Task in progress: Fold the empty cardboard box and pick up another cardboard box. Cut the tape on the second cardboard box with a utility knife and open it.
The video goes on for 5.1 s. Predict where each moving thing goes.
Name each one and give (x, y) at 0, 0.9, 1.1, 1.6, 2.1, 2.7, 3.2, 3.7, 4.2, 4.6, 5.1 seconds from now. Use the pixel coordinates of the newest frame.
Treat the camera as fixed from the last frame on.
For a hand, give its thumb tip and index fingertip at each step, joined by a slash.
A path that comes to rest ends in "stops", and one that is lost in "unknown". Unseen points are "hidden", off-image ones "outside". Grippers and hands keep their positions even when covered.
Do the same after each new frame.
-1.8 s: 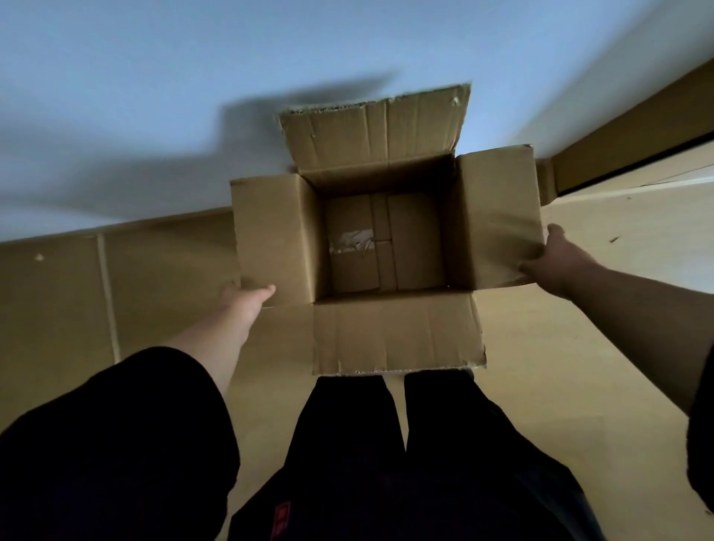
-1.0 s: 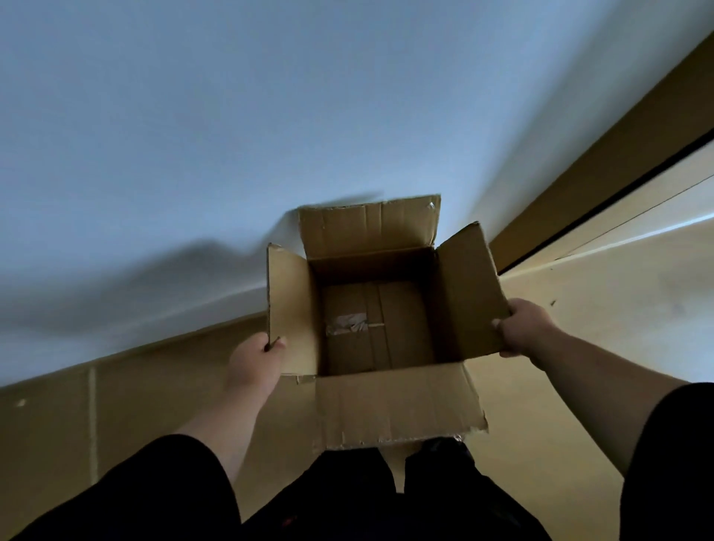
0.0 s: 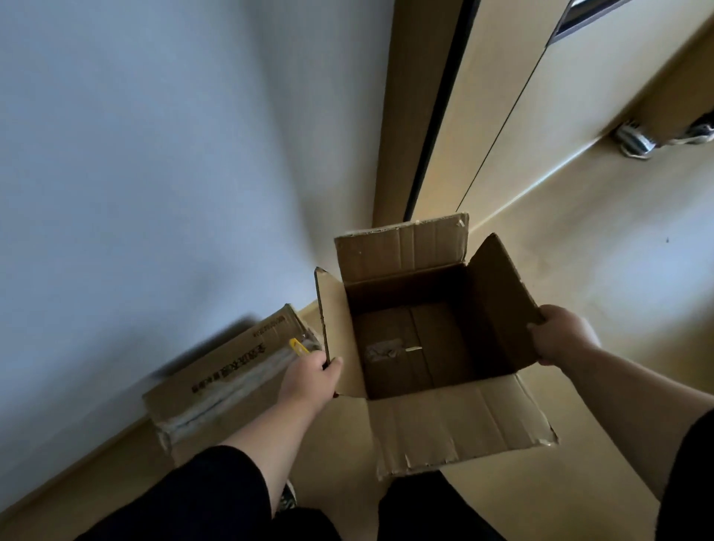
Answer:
open empty cardboard box: (424, 337) (398, 335) (389, 342) (389, 345) (339, 375) stops
yellow utility knife: (299, 348) (299, 348) (299, 348) (299, 348) (299, 348) (299, 357) (280, 375) (297, 368) (323, 336) stops
left hand: (338, 357)/(321, 378) (365, 364)/(362, 378) (358, 367)/(357, 381) (358, 363)/(360, 368) (328, 402)/(326, 403) (275, 386)/(278, 389) (266, 364)/(274, 371) (281, 364)/(294, 364) (328, 392)/(323, 364) (306, 374)/(296, 350) (310, 374)/(295, 350)
right hand: (535, 326)/(530, 330) (457, 316)/(458, 316) (452, 317)/(453, 318) (441, 310)/(452, 300) (301, 349)/(311, 345) (297, 375)/(306, 369) (287, 390)/(275, 385) (293, 377)/(291, 369) (320, 347)/(313, 330) (318, 345)/(312, 330) (313, 350)/(307, 335)

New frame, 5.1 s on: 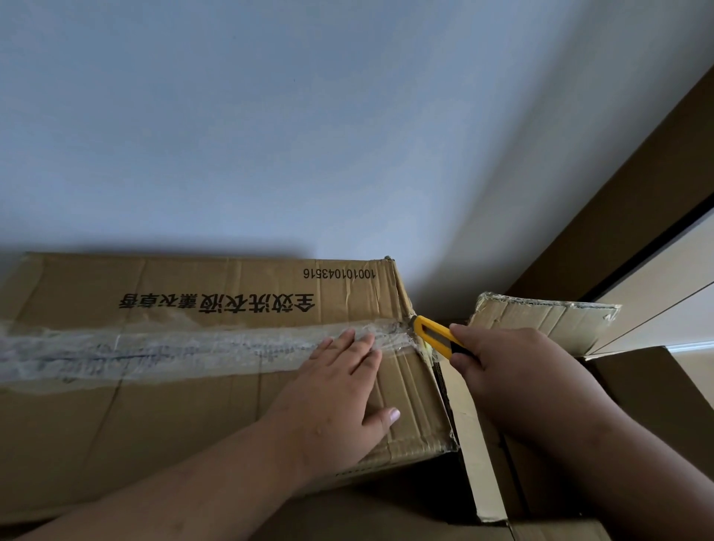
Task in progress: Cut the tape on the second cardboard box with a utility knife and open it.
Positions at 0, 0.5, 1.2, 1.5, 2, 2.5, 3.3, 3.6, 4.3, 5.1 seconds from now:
taped cardboard box with printed text: (212, 368) (212, 368) (212, 368) (212, 368) (212, 368) (212, 368) (311, 340) (313, 338) (330, 345) (324, 340)
yellow utility knife: (444, 340) (457, 364) (452, 339) (445, 345) (471, 391) (376, 330) outside outside outside outside
left hand: (400, 401)/(384, 328) (403, 407)/(390, 334) (400, 409)/(388, 337) (399, 408)/(388, 338) (400, 402)/(388, 338) (244, 336)/(248, 296) outside/(1, 338) outside/(11, 298) (41, 312)/(59, 273) outside/(34, 310)
right hand: (444, 337)/(436, 303) (459, 359)/(454, 357) (455, 331)/(447, 318) (448, 340)/(441, 334) (471, 383)/(466, 379) (370, 341)/(355, 305) outside outside outside outside

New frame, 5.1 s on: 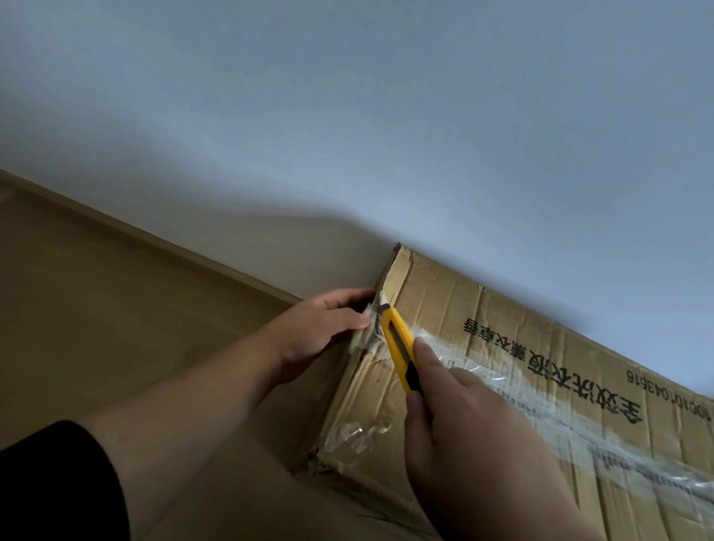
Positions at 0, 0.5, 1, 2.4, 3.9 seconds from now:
taped cardboard box with printed text: (530, 413) (525, 408) (525, 416) (605, 461) (583, 457)
yellow utility knife: (402, 348) (387, 347) (373, 346) (539, 456) (483, 383)
left hand: (365, 320)/(377, 298) (365, 313)/(378, 296) (371, 311)/(384, 294) (384, 346)/(379, 362) (379, 354)/(355, 365)

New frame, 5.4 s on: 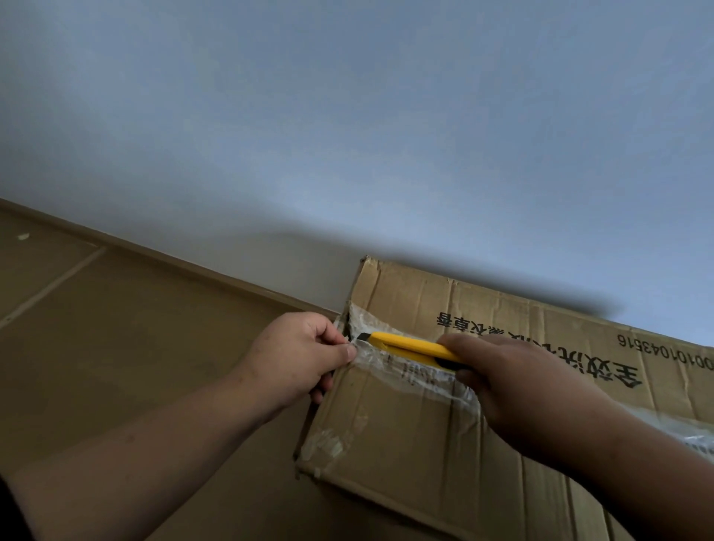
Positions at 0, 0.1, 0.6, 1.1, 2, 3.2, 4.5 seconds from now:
taped cardboard box with printed text: (524, 413) (525, 413) (524, 410) (526, 414) (541, 428) (521, 427) (537, 429)
yellow utility knife: (415, 349) (412, 349) (412, 349) (434, 356) (534, 389) outside outside
left hand: (353, 348)/(346, 354) (351, 348)/(345, 355) (350, 348)/(344, 355) (346, 350)/(342, 356) (350, 349)/(344, 355) (388, 370)/(351, 361) (394, 373)/(357, 358)
right hand: (450, 363)/(427, 334) (447, 360)/(424, 335) (451, 359)/(436, 346) (472, 362)/(450, 345) (599, 394)/(555, 383) outside outside

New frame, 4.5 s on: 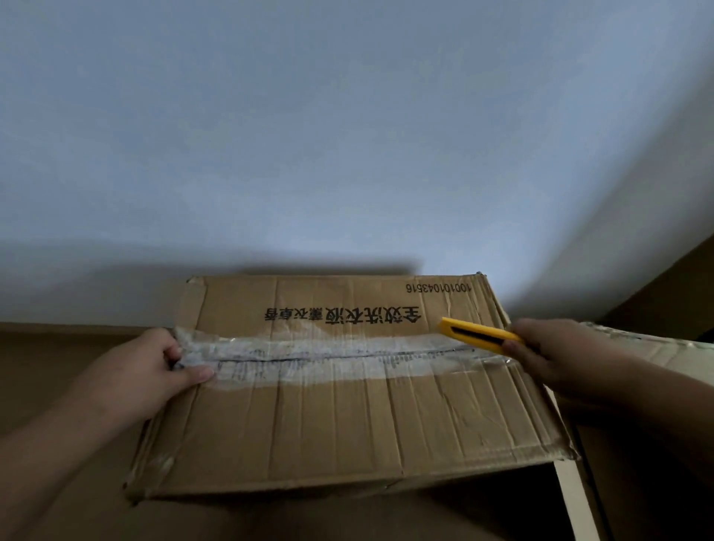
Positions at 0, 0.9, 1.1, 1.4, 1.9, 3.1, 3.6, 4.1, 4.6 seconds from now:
yellow utility knife: (480, 336) (331, 339) (327, 340) (341, 334) (390, 309) (325, 331) (347, 339) (441, 328) (581, 313)
left hand: (214, 368)/(174, 366) (209, 364)/(187, 357) (207, 365)/(188, 355) (205, 367)/(183, 360) stops
right hand: (501, 347)/(515, 358) (348, 342)/(357, 355) (344, 341)/(353, 353) (361, 335)/(371, 349) (414, 329)/(380, 301) (342, 322)/(342, 321) (360, 326)/(363, 325) (452, 313)/(455, 310) (596, 299)/(588, 291)

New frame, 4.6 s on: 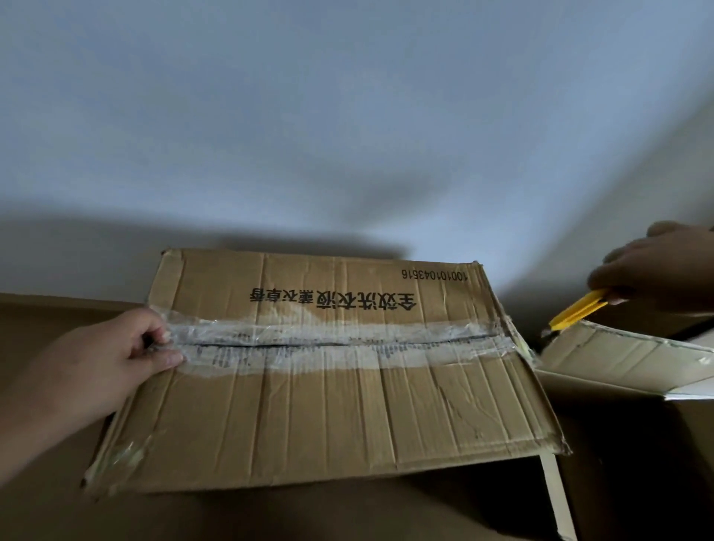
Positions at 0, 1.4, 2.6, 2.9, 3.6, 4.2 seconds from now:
taped cardboard box with printed text: (329, 363) (336, 363) (346, 364) (345, 365) (345, 375) (347, 379)
yellow utility knife: (580, 309) (394, 333) (395, 331) (397, 334) (395, 358) (405, 353)
left hand: (184, 350)/(159, 343) (180, 353)/(163, 345) (265, 342)/(278, 333) (262, 347)/(271, 344) (225, 312)/(240, 319) (239, 369)/(248, 328)
right hand: (597, 296)/(588, 287) (406, 347)/(399, 344) (400, 347)/(409, 353) (405, 353)/(410, 359) (413, 376)/(420, 375) (411, 374)/(414, 374)

